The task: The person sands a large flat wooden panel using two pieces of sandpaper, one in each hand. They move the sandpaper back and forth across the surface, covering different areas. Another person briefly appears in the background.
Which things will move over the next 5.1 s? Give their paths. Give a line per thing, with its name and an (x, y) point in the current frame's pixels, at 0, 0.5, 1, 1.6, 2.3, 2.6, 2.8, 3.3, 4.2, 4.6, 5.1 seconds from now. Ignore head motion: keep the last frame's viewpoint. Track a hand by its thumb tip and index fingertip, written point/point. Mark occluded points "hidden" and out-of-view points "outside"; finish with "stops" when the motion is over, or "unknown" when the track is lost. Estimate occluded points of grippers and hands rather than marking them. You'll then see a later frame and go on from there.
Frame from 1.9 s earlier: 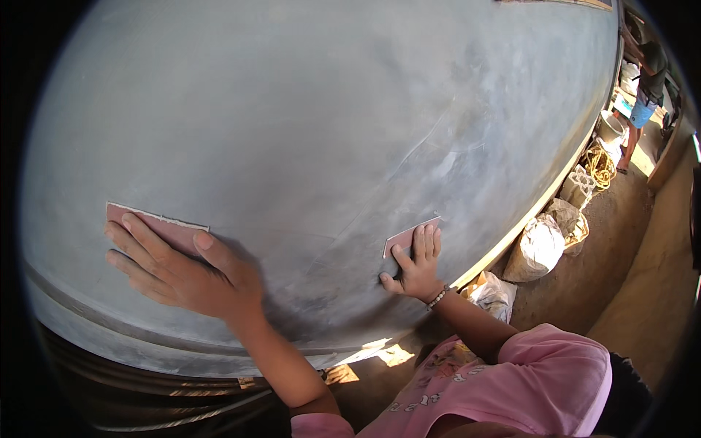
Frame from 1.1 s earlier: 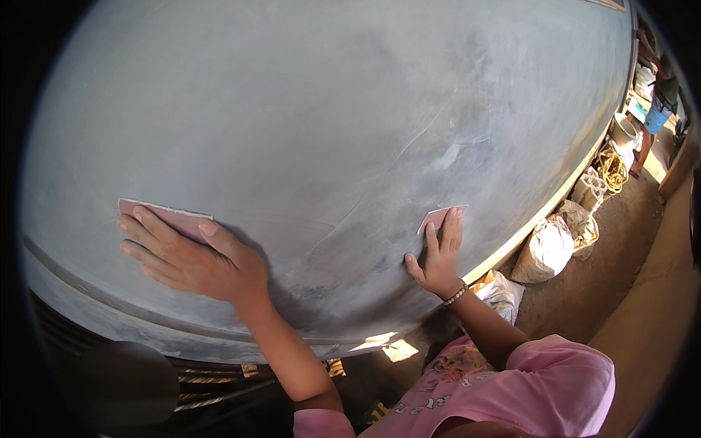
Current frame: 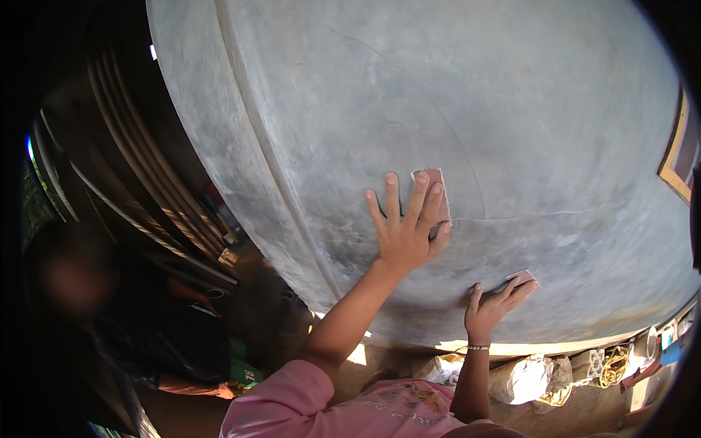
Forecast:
reddish-brown sandpaper piece: (433, 195) (433, 196) (404, 84) (384, 53) (432, 121) (388, 67) (420, 110) (439, 132) (384, 59) (415, 107) (425, 112)
reddish-brown sandpaper piece: (521, 283) hidden hidden (520, 283) (521, 283) (521, 283) (521, 283) (521, 282) (522, 284) (523, 284) (544, 149)
left hand: (445, 223)/(433, 182) (445, 220)/(436, 181) (425, 124)/(401, 69) (419, 99)/(382, 38) (443, 156)/(432, 95) (422, 108)/(387, 47) (436, 145)/(417, 85) (457, 163)/(451, 98) (431, 100)/(387, 33) (439, 149)/(417, 83) (443, 154)/(423, 90)

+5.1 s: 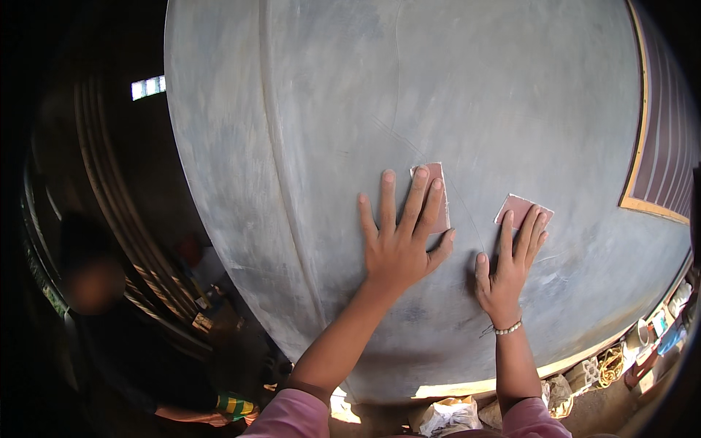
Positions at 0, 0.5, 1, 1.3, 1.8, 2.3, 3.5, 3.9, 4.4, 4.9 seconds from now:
reddish-brown sandpaper piece: (432, 197) (432, 196) (433, 195) (433, 195) (432, 194) (427, 195) (503, 117) (519, 132) (495, 184) (486, 177)
reddish-brown sandpaper piece: (524, 216) (514, 44) (514, 36) (512, 8) (533, 53) (537, 162) (550, 170) (549, 170) (562, 213) (597, 123)
left hand: (443, 230)/(435, 181) (447, 226)/(434, 177) (447, 227)/(436, 179) (446, 227)/(435, 178) (446, 226)/(436, 179) (442, 227)/(431, 180) (502, 145)/(517, 96) (512, 143)/(537, 97) (476, 203)/(509, 173) (474, 204)/(504, 167)
right hand: (479, 248)/(511, 207) (463, 96)/(478, 41) (455, 85)/(474, 32) (479, 62)/(492, 6) (492, 103)/(512, 49) (504, 201)/(517, 157) (517, 201)/(533, 171) (515, 200)/(531, 169) (523, 237)/(551, 203) (553, 159)/(580, 119)

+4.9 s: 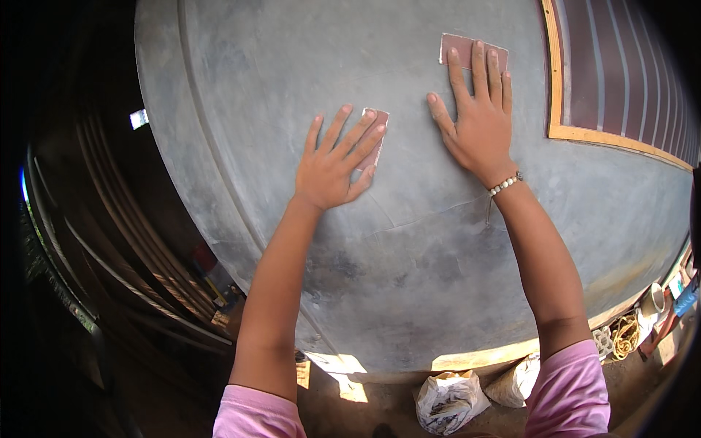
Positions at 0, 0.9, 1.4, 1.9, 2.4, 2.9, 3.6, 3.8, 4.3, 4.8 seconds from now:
reddish-brown sandpaper piece: (369, 139) (321, 122) (327, 123) (329, 122) (328, 124) (327, 124) (326, 124) (325, 125) (402, 163) (299, 62)
reddish-brown sandpaper piece: (474, 54) (423, 118) (406, 101) (398, 26) (387, 26) (427, 176) (430, 81) (476, 25) (489, 29) (491, 35)
left hand: (368, 165)/(382, 126) (343, 141)/(314, 105) (349, 146)/(321, 106) stops
right hand: (432, 105)/(449, 57) (391, 161)/(400, 112) (375, 142)/(388, 95) (376, 72)/(380, 32) (371, 73)/(369, 35) (401, 207)/(407, 173) (411, 124)/(412, 79) (442, 70)/(455, 25) (459, 63)/(469, 23) (463, 68)/(475, 27)

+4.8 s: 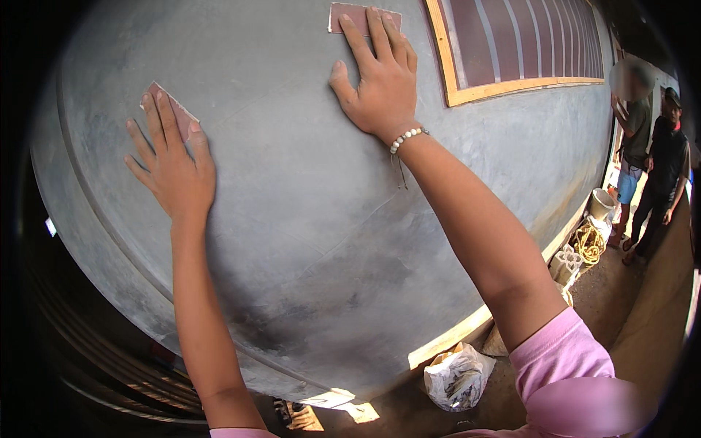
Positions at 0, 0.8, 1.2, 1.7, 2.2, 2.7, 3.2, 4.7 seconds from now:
reddish-brown sandpaper piece: (170, 114) (214, 119) (243, 151) (231, 159) (227, 124) (212, 127) (124, 133) hidden
reddish-brown sandpaper piece: (365, 21) (364, 26) (403, 154) (415, 232) (348, 152) (326, 135) (309, 126) (306, 129)
left hand: (196, 129)/(167, 96) (239, 143)/(217, 99) (263, 170)/(240, 126) (262, 186)/(231, 149) (266, 167)/(227, 125) (248, 161)/(206, 121) (147, 140)/(110, 118) (142, 136)/(103, 109)
right hand: (340, 65)/(346, 17) (351, 66)/(356, 18) (378, 199)/(388, 159) (383, 262)/(396, 231) (325, 185)/(325, 139) (307, 176)/(306, 129) (296, 179)/(292, 132) (295, 179)/(301, 128)

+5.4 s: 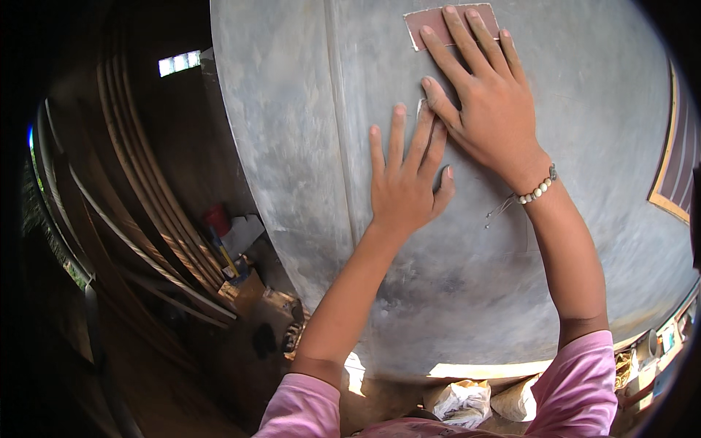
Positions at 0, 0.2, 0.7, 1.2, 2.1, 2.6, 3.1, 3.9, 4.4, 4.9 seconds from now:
reddish-brown sandpaper piece: (434, 127) (430, 130) (398, 140) (397, 142) (406, 141) (411, 145) (369, 183) (249, 434) hidden hidden
reddish-brown sandpaper piece: (451, 26) (464, 67) (479, 157) (512, 68) (493, 218) (508, 168) (494, 205) (324, 299) (237, 334) hidden
left hand: (445, 168)/(441, 118) (440, 170)/(436, 121) (419, 166)/(405, 121) (415, 169)/(400, 125) (425, 171)/(411, 125) (427, 173)/(414, 127) (371, 223)/(371, 194) (252, 436)/(242, 429) unknown
right hand: (447, 68)/(445, 15) (481, 1)/outside (467, 191)/(457, 157) (486, 114)/(490, 71) (456, 234)/(478, 202) (462, 198)/(492, 161) (477, 213)/(494, 191) (257, 285)/(261, 259) (219, 362)/(213, 343) unknown

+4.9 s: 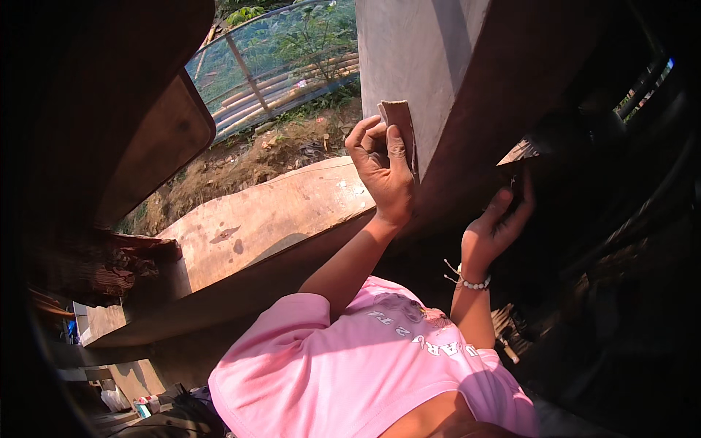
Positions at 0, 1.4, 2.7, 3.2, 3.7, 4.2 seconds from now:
reddish-brown sandpaper piece: (400, 136) (369, 117) (368, 121) (384, 151) (372, 120) (381, 150)
left hand: (393, 133)/(376, 117) (383, 142)/(367, 112) (382, 146)/(368, 125) (390, 146)/(371, 120) (375, 131)/(372, 114) (390, 154)/(370, 121)
right hand: (500, 194)/(520, 173) (421, 202)/(471, 164) (435, 189)/(472, 166) (436, 192)/(456, 169) (417, 202)/(447, 185) (417, 202)/(444, 179)

